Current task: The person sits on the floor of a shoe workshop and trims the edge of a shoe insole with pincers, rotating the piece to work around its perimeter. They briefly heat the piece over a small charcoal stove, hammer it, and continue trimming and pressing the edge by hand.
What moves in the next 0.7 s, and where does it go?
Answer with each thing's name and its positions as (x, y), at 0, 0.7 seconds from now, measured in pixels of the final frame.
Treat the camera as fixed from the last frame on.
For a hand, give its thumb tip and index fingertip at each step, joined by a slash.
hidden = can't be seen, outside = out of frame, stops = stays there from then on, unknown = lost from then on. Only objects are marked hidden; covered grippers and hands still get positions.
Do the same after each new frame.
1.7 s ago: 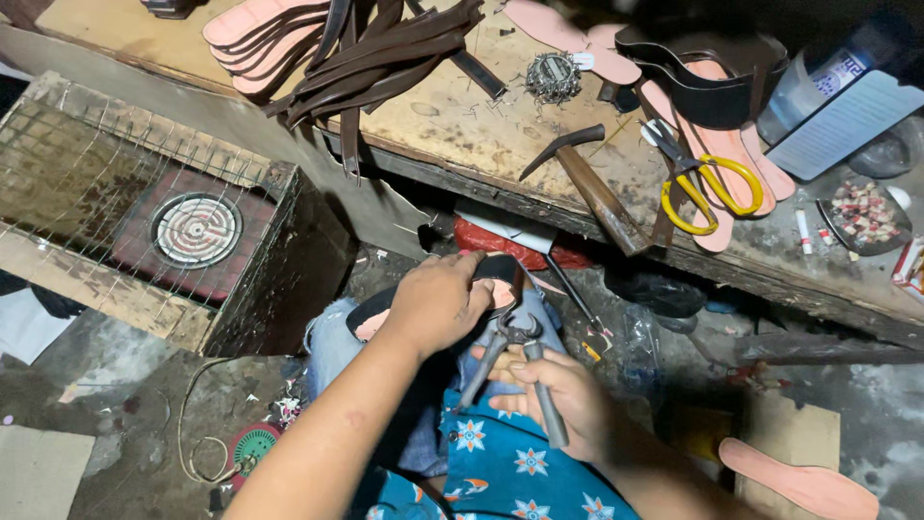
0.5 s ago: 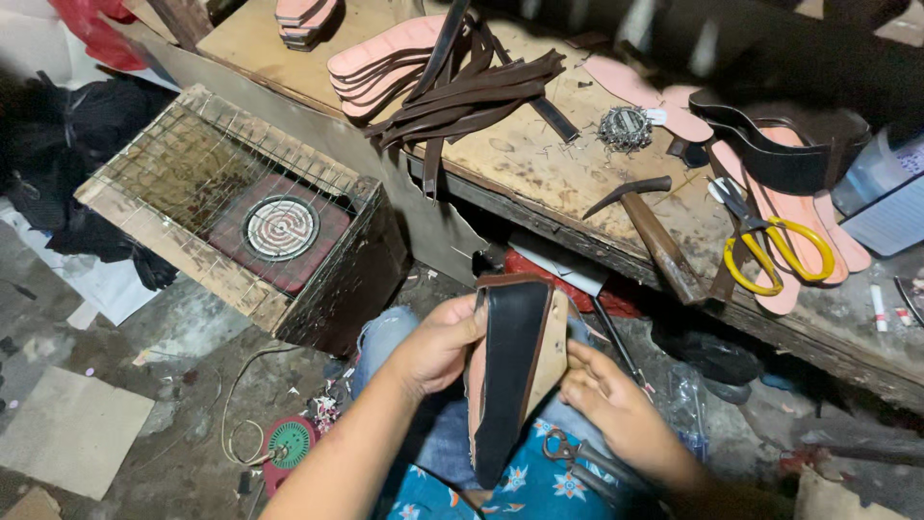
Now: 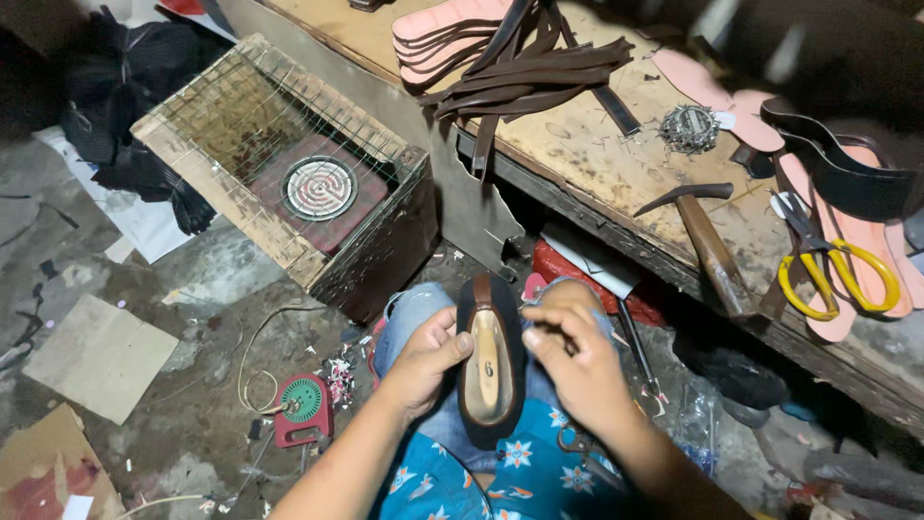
black shoe on wooden last with pink insole: (489, 361) (477, 340)
left hand: (471, 338)/(487, 316) (448, 281)/(481, 284)
right hand: (530, 344)/(525, 324) (526, 305)/(511, 296)

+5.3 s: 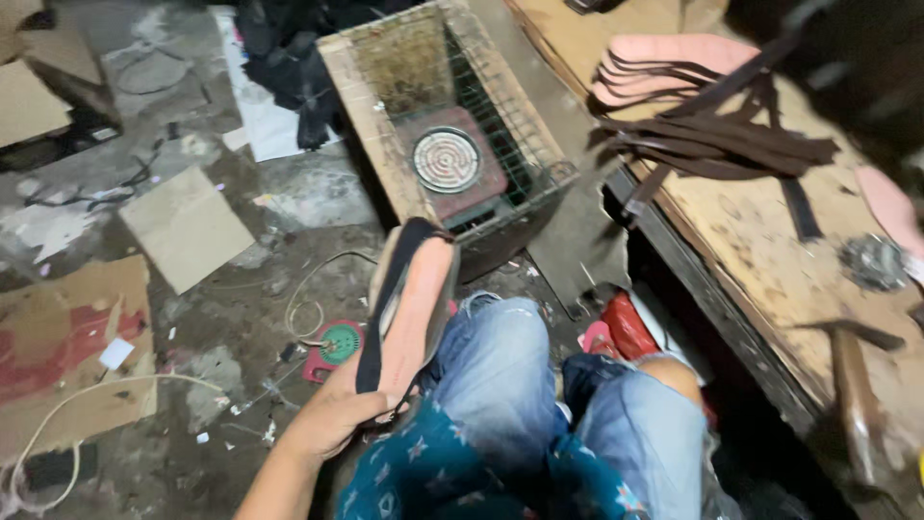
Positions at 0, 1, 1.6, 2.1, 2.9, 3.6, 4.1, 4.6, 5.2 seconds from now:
black shoe on wooden last with pink insole: (409, 318) (594, 420) (597, 415) (598, 405) (607, 397) (677, 388) (583, 407) (574, 404) (583, 394)
metal pincers with grey handles: hidden outside (657, 473) (642, 466) (661, 474) (696, 519) (580, 475) (550, 447) (555, 436)
left hand: (390, 399)/(402, 343) (613, 448)/(642, 406) (618, 444)/(636, 398) (616, 438)/(632, 390) (654, 417)/(630, 385) (699, 378)/(737, 295) (516, 415)/(533, 375) (512, 416)/(539, 387) (536, 414)/(545, 366)
right hand: (617, 509)/(626, 493) outside/(686, 508) (640, 473)/(662, 464) (639, 487)/(654, 481) (645, 488)/(668, 476) outside/(660, 486) (577, 513)/(575, 446) (543, 471)/(552, 440) (557, 468)/(571, 447)

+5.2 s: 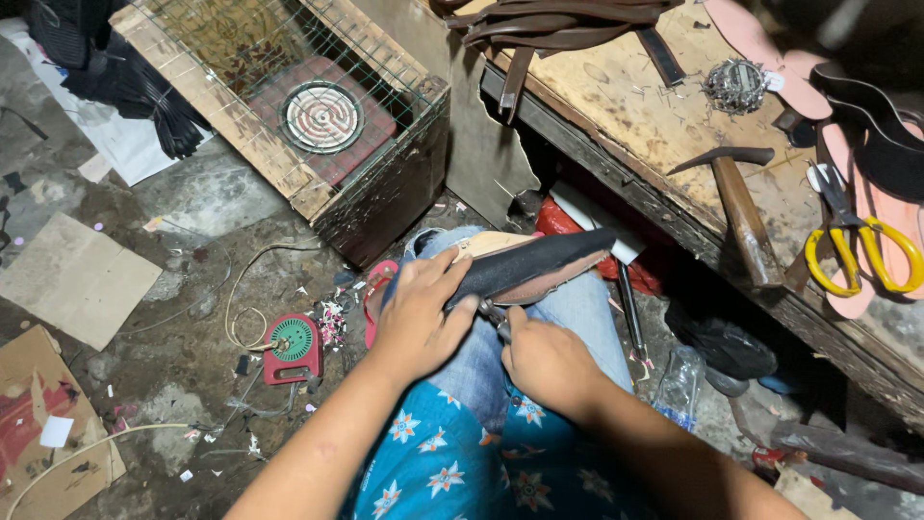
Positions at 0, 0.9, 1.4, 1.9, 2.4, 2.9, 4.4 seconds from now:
black shoe on wooden last with pink insole: (508, 273) (510, 274) (521, 274) (525, 272) (527, 272) (530, 280) (536, 273)
metal pincers with grey handles: (501, 324) (530, 317) (530, 324) (541, 313) (539, 315) (545, 329) (549, 315)
left hand: (471, 306)/(467, 260) (488, 315)/(465, 266) (495, 307)/(486, 257) (503, 306)/(498, 253) (504, 307)/(497, 254) (507, 314)/(500, 259) (518, 302)/(505, 245)
right hand: (511, 350)/(519, 328) (551, 347)/(560, 331) (541, 353)/(556, 340) (555, 338)/(558, 317) (554, 341)/(558, 319) (559, 348)/(564, 337) (575, 342)/(576, 312)

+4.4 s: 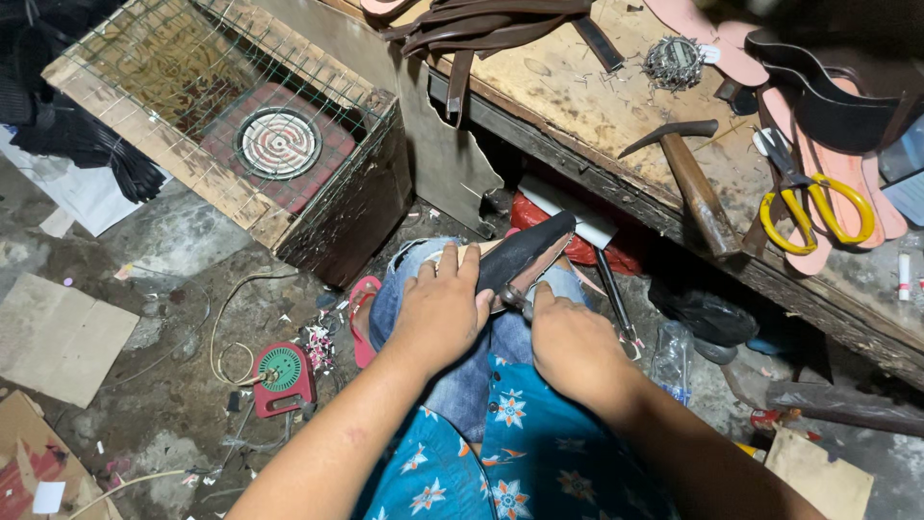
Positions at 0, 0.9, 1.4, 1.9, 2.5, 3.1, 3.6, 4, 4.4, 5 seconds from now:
metal pincers with grey handles: (523, 308) (533, 296) (525, 298) (534, 305) (542, 287) (546, 294) (570, 304) (556, 309) (561, 281) (541, 283)
left hand: (489, 299)/(469, 245) (491, 288)/(476, 232) (496, 300)/(475, 242) (497, 295)/(478, 239) (509, 285)/(475, 243) (506, 287)/(485, 237) (514, 271)/(497, 235) (515, 275)/(498, 234) stops
right hand: (551, 331)/(549, 301) (533, 325)/(540, 312) (545, 317)/(553, 305) (548, 319)/(554, 302) (554, 309)/(564, 291) (548, 312)/(552, 283) (549, 306)/(543, 295) (558, 307)/(550, 312) (552, 290)/(557, 268) (548, 301)/(564, 286)

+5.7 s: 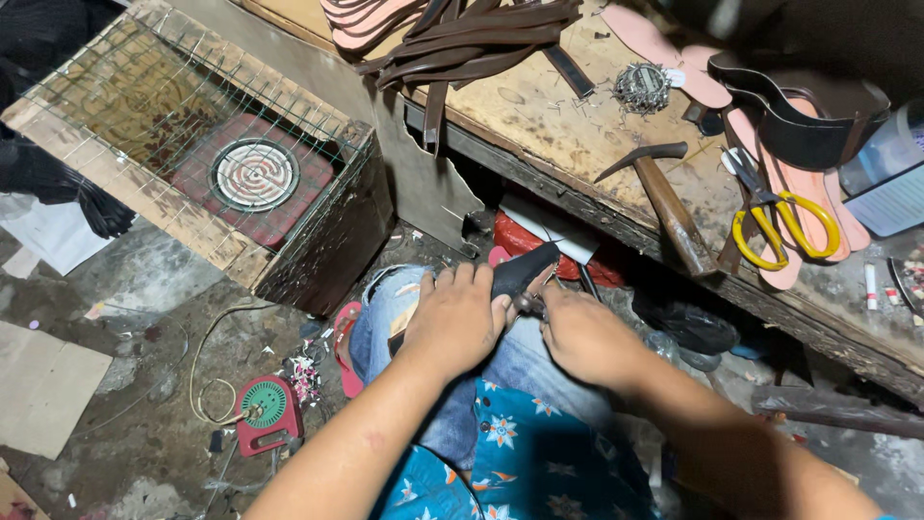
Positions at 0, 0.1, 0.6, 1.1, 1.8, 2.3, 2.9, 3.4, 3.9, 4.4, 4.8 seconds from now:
black shoe on wooden last with pink insole: (482, 292) (483, 293) (483, 294) (484, 293) (487, 305) (485, 297) (490, 315) (492, 314) (486, 318) (474, 315) (475, 311)
metal pincers with grey handles: (534, 306) (534, 308) (535, 308) (534, 307) (549, 316) (549, 376) (570, 394) stops
cobbler's hammer with wooden handle: (664, 205) (664, 205) (664, 205) (664, 205) (664, 205) (664, 205) (672, 195) (582, 314) (599, 324) (553, 314) (540, 327)
left hand: (506, 303)/(485, 279) (509, 306)/(485, 280) (510, 299)/(492, 269) (515, 300)/(494, 271) (525, 314)/(498, 286) (532, 291)/(496, 272) (501, 337)/(492, 279) (509, 332)/(514, 295) (508, 334)/(510, 289) (436, 337)/(444, 304) (438, 336)/(444, 302)
right hand: (538, 336)/(544, 309) (539, 335)/(547, 310) (537, 334)/(547, 303) (557, 326)/(559, 309) (536, 343)/(549, 312) (551, 397)/(560, 360) (662, 233)/(690, 216) (582, 341)/(599, 319) (578, 333)/(586, 309) (552, 349)/(565, 336) (537, 347)/(525, 312)

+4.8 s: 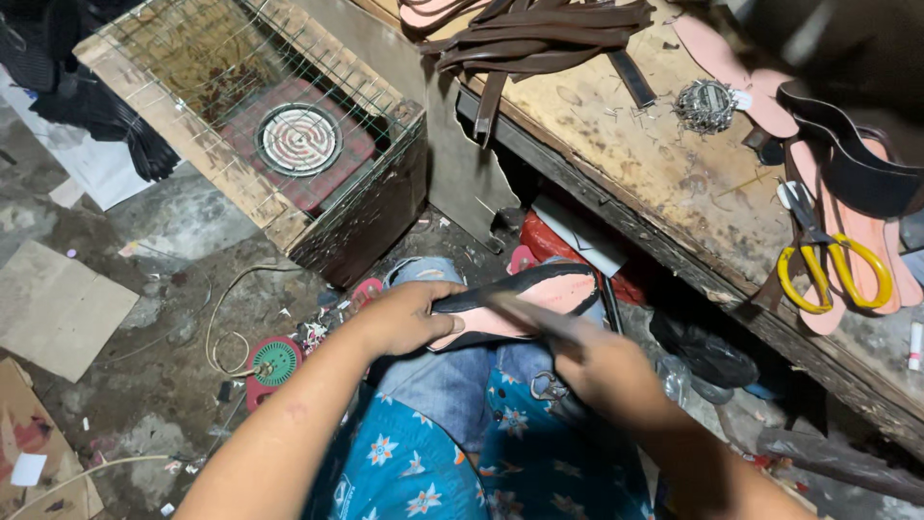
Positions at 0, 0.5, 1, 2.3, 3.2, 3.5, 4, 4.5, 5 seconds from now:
black shoe on wooden last with pink insole: (498, 309) (502, 320) (515, 313) (499, 265) (455, 281) (461, 281) (481, 286) (476, 295) (462, 291)
metal pincers with grey handles: (569, 400) (569, 400) (569, 400) (569, 400) (569, 400) (569, 400) (574, 395) (553, 363) (493, 341)
cobbler's hammer with wooden handle: (563, 335) (606, 310) (614, 326) (735, 247) (728, 248) stops
left hand: (458, 327)/(467, 295) (468, 353)/(472, 297) (513, 352)/(530, 280) (508, 280)/(505, 224) (440, 294)/(416, 244) (470, 276)/(447, 252) (465, 299)/(445, 270) (457, 322)/(445, 279) (453, 342)/(438, 280)
right hand: (555, 355)/(548, 318) (587, 339)/(612, 323) (630, 371)/(634, 319) (722, 297)/(745, 251) (481, 278)/(483, 266) (484, 275)/(490, 267) (550, 417)/(571, 364) (531, 425)/(516, 394) (491, 375)/(481, 353)

